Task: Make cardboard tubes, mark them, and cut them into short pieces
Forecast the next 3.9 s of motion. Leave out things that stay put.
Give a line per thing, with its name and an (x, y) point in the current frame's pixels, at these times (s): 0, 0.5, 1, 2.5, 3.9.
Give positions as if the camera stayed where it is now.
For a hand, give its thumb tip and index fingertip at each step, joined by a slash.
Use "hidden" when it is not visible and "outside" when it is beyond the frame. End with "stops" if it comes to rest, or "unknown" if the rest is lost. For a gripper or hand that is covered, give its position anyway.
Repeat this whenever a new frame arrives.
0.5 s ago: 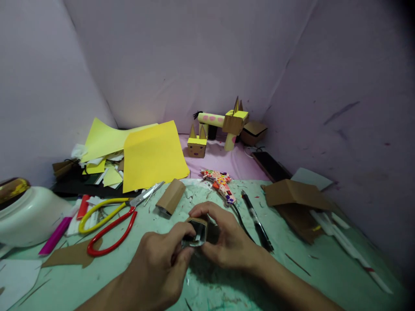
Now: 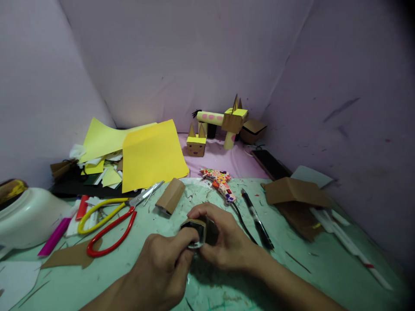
brown cardboard tube: (195, 232) (197, 234) (197, 234) (198, 233) (195, 222)
left hand: (186, 247)/(199, 251) (186, 249)/(201, 252) (188, 249)/(203, 250) (191, 249)/(203, 249) (177, 234)/(192, 214)
right hand: (200, 243)/(190, 223) (197, 241)/(191, 227) (198, 240)/(191, 226) (200, 242)/(190, 226) (213, 236)/(211, 231)

